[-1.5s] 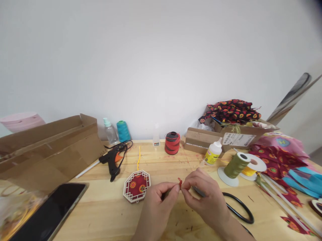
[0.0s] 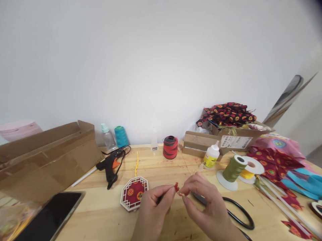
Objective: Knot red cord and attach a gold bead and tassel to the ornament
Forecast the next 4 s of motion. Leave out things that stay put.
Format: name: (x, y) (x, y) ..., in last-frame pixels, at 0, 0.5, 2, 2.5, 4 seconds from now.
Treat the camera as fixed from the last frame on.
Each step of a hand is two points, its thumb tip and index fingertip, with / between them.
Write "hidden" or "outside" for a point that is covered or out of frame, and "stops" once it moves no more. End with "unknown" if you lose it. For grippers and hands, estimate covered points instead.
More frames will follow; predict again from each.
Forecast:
red cord with green tassel: (177, 187) (181, 194) (183, 195) (181, 196) (181, 193)
left hand: (176, 187)/(182, 192) (181, 194)/(184, 208) (182, 194)/(186, 207) (182, 196)/(186, 210) (180, 197)/(184, 203)
right hand: (185, 194)/(182, 197) (183, 189)/(180, 196) (183, 185)/(187, 193) (182, 191)/(185, 196) (186, 188)/(182, 184)

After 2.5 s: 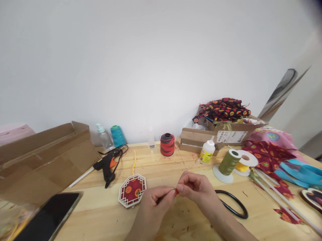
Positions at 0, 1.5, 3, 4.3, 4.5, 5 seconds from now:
red cord with green tassel: (177, 191) (177, 189) (170, 184) (170, 186) (171, 187) (175, 188)
left hand: (178, 191)/(182, 204) (176, 192)/(180, 198) (169, 183)/(173, 192) (170, 183)/(175, 191) (169, 183)/(174, 193) (173, 188)/(176, 197)
right hand: (177, 187)/(180, 191) (182, 184)/(178, 180) (182, 175)/(186, 185) (172, 190)/(169, 190) (175, 183)/(171, 184) (170, 182)/(168, 188)

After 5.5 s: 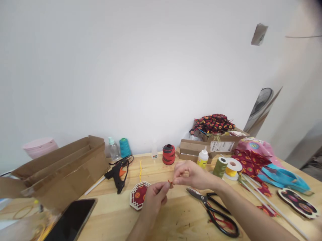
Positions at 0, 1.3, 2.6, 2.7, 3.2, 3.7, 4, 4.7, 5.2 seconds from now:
red cord with green tassel: (171, 184) (175, 184) (178, 191) (178, 191) (177, 192) (178, 191) (179, 192) stops
left hand: (171, 183)/(175, 189) (173, 184)/(177, 193) (178, 188)/(180, 198) (178, 188)/(180, 198) (180, 192)/(183, 202) (178, 188)/(181, 197) (180, 191)/(183, 201) (180, 192)/(183, 202) (180, 193)/(183, 204)
right hand: (174, 181)/(175, 184) (207, 157)/(201, 159) (180, 189)/(175, 191) (180, 189)/(176, 190) (178, 189)/(175, 190) (180, 190)/(176, 190) (181, 189)/(178, 190) (182, 188)/(182, 191) (181, 194)/(182, 193)

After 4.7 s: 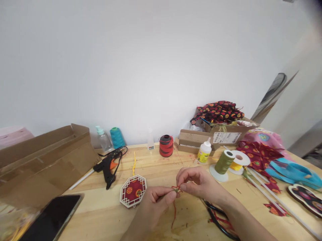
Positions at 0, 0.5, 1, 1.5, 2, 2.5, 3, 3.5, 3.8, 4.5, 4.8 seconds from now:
red cord with green tassel: (177, 191) (177, 193) (178, 193) (177, 193) (179, 194) (179, 194) (177, 194) (178, 201) (177, 202) (181, 201) (177, 195)
left hand: (176, 191)/(180, 201) (177, 192)/(180, 204) (177, 193)/(180, 202) (175, 190)/(179, 203) (177, 192)/(180, 203) (178, 191)/(181, 205) (173, 189)/(180, 204) (177, 192)/(180, 214) (176, 192)/(185, 209) (180, 201)/(186, 219) (176, 195)/(179, 212)
right hand: (180, 187)/(179, 190) (178, 195)/(178, 193) (185, 191)/(180, 194) (186, 193)/(180, 196) (182, 187)/(177, 190) (181, 194)/(177, 195) (183, 194)/(179, 196) (184, 203)/(177, 204) (187, 199)/(181, 201) (185, 203)/(178, 206) (181, 196)/(172, 181)

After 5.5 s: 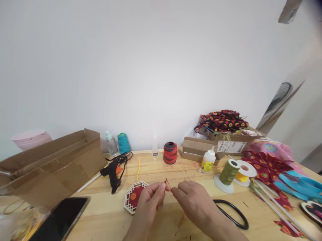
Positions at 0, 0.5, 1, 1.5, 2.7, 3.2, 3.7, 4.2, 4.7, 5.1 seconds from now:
red cord with green tassel: (168, 184) (173, 198) (182, 204) (177, 197) (187, 208) (181, 199) (177, 194) (181, 202) (179, 199) (178, 201)
left hand: (167, 182)/(170, 192) (173, 200)/(176, 210) (180, 205)/(182, 223) (175, 197)/(175, 215) (184, 211)/(187, 219) (177, 202)/(180, 211) (173, 197)/(177, 204) (178, 203)/(181, 212) (176, 200)/(181, 208) (176, 201)/(179, 212)
right hand: (177, 193)/(175, 197) (180, 206)/(179, 210) (184, 197)/(186, 205) (191, 211)/(188, 217) (186, 197)/(188, 208) (191, 212)/(186, 217) (180, 194)/(181, 206) (183, 194)/(182, 202) (179, 192)/(179, 202) (183, 199)/(180, 205)

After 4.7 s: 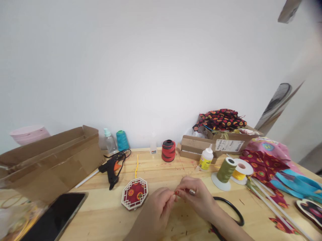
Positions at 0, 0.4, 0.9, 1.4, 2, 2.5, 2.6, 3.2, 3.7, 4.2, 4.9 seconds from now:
red cord with green tassel: (176, 195) (174, 197) (177, 196) (176, 200) (174, 192) (172, 189) (174, 191) (175, 194) (176, 196) (175, 192) (182, 201)
left hand: (173, 196)/(178, 205) (172, 198)/(175, 208) (173, 197)/(178, 203) (173, 200)/(175, 212) (172, 193)/(175, 201) (170, 188)/(175, 197) (172, 189)/(176, 202) (173, 196)/(178, 204) (174, 196)/(178, 207) (173, 192)/(176, 204) (177, 204)/(179, 217)
right hand: (175, 188)/(175, 198) (180, 195)/(177, 202) (177, 190)/(176, 198) (182, 195)/(179, 201) (178, 191)/(177, 199) (180, 192)/(178, 199) (180, 196)/(178, 203) (178, 190)/(176, 197) (179, 194)/(175, 202) stops

